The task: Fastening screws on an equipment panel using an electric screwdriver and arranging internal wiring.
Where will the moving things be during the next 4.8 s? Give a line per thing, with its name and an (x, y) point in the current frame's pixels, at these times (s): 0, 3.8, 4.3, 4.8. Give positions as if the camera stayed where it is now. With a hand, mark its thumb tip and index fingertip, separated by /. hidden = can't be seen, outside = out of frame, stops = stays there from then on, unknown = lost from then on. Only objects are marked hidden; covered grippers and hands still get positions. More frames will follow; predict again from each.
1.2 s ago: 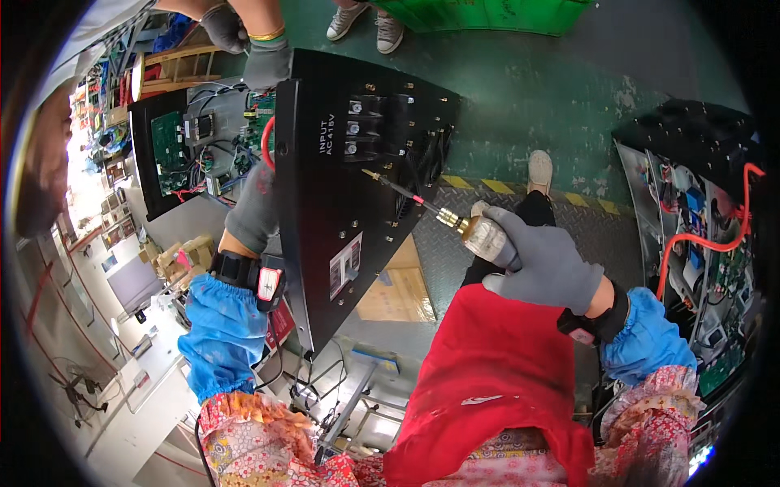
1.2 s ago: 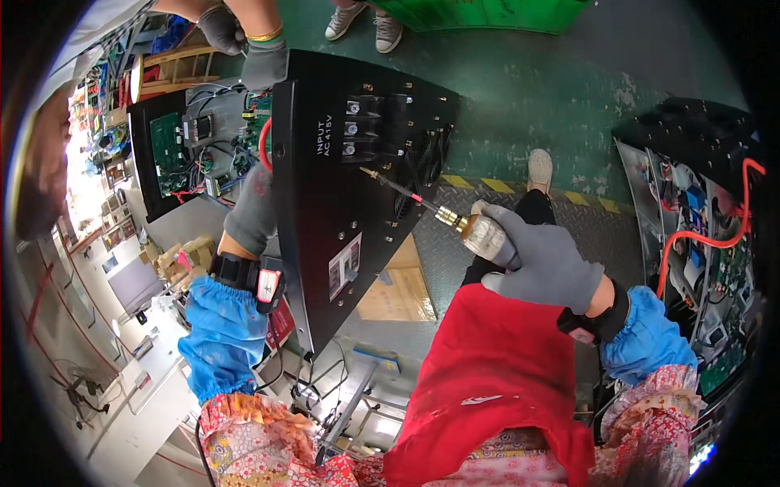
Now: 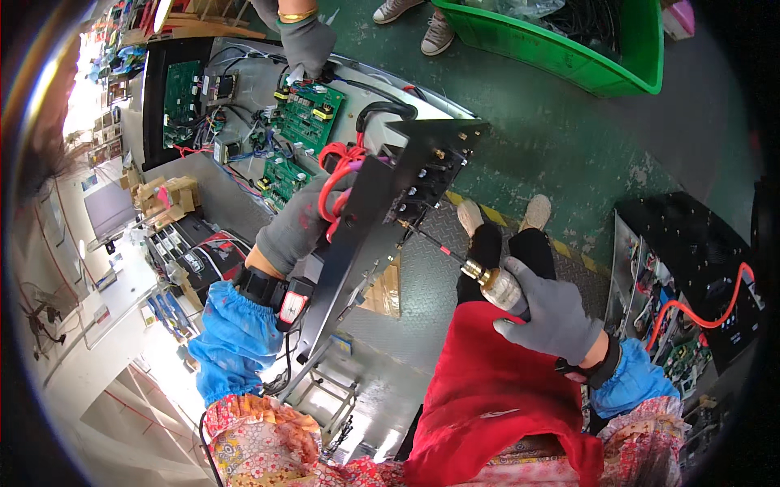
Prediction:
left hand: (347, 213)/(359, 172) (412, 229)/(428, 230) (414, 229)/(432, 234) (414, 236)/(428, 241)

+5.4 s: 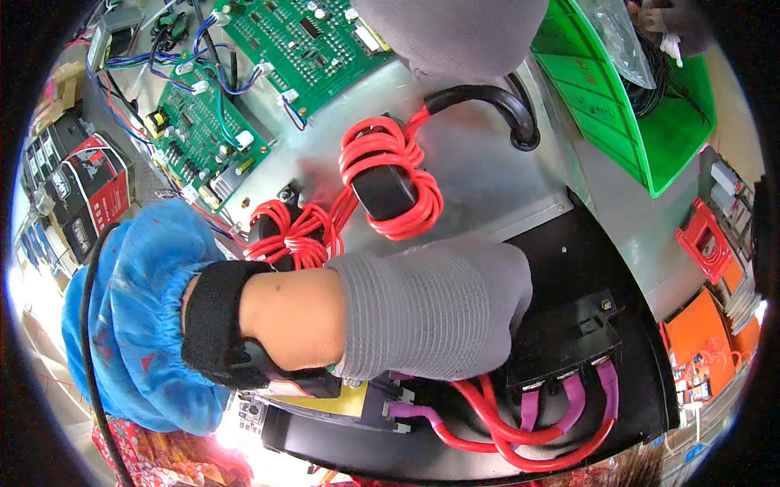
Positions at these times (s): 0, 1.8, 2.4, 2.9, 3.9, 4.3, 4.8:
electric screwdriver: hidden (511, 363) (489, 354) (491, 355) (488, 354) stops
left hand: (486, 341)/(475, 333) (439, 263)/(476, 229) (431, 250)/(453, 217) (408, 252)/(429, 219) (386, 244)/(404, 210) (384, 238)/(399, 207) (381, 235)/(393, 203)
right hand: (527, 317)/(497, 245) (503, 399)/(522, 344) (483, 387)/(504, 341) (488, 385)/(509, 342) (488, 383)/(507, 338) stops

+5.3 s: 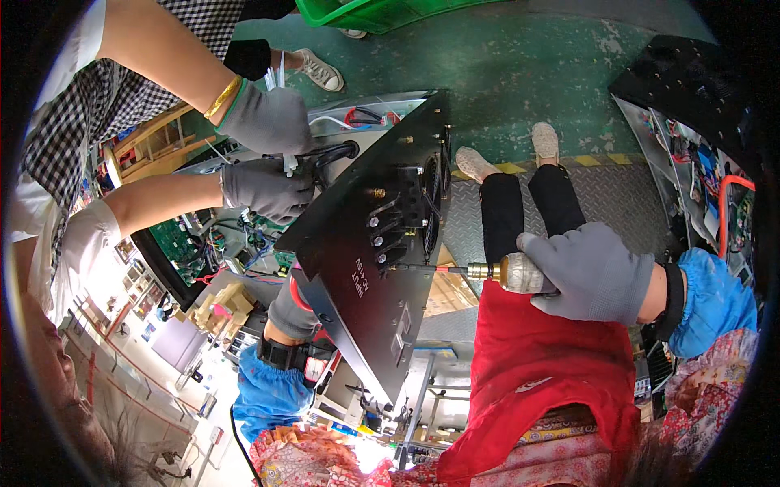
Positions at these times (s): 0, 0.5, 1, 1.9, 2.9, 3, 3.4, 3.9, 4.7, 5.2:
electric screwdriver: (513, 273) (512, 273) (511, 272) (508, 274) (512, 267) (510, 269) (515, 267) (514, 264) (544, 213) (531, 215)
left hand: (337, 249)/(364, 228) (326, 249)/(356, 230) (317, 248)/(349, 230) (300, 260)/(347, 240) (322, 261)/(355, 242) (313, 259)/(347, 242) (344, 272)/(361, 244) (315, 245)/(324, 213) (349, 201)/(364, 187) (354, 208)/(362, 196)
right hand: (539, 301)/(530, 242) (538, 301)/(531, 243) (539, 303)/(532, 244) (532, 300)/(530, 250) (536, 296)/(534, 246) (536, 296)/(533, 246) (535, 294)/(538, 249) (551, 295)/(535, 234) (575, 258)/(563, 191) (569, 255)/(554, 186)

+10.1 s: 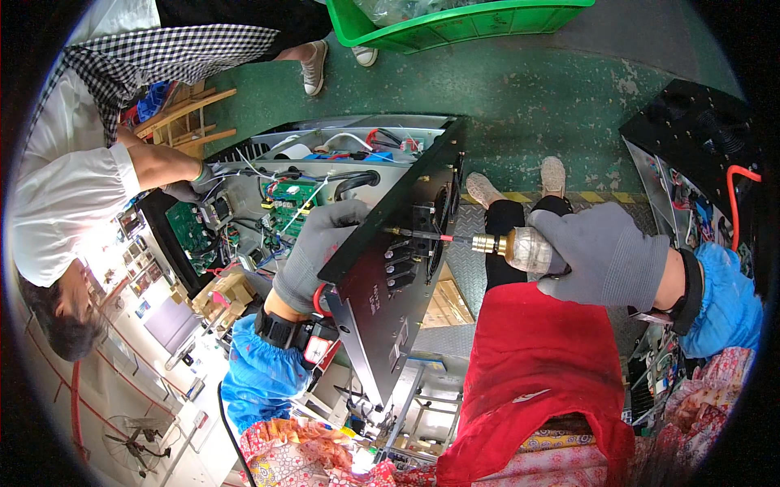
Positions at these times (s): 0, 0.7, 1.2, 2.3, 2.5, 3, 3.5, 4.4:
electric screwdriver: (519, 248) (520, 249) (520, 249) (519, 247) (518, 248) (543, 246) (564, 307) (499, 363)
left hand: (373, 236)/(381, 229) (372, 236)/(382, 228) (374, 232)/(383, 226) (373, 235)/(383, 228) (373, 234)/(383, 227) (364, 251)/(375, 223) (316, 326)/(342, 301) (340, 304)/(344, 283)
right hand: (550, 290)/(545, 224) (550, 288)/(544, 222) (550, 286)/(545, 221) (551, 284)/(544, 223) (551, 284)/(545, 224) (574, 286)/(562, 226) (578, 346)/(581, 293) (503, 391)/(514, 352)

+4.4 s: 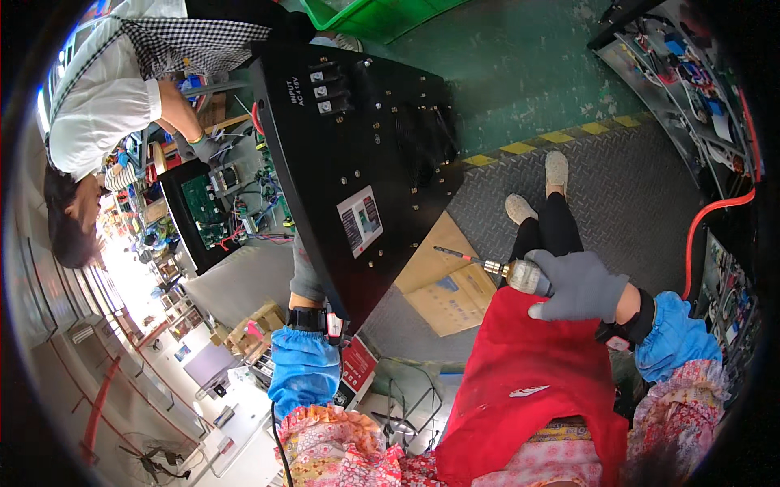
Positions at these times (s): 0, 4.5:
electric screwdriver: (519, 274) (516, 291)
right hand: (535, 313)/(537, 259) (532, 326)/(527, 272)

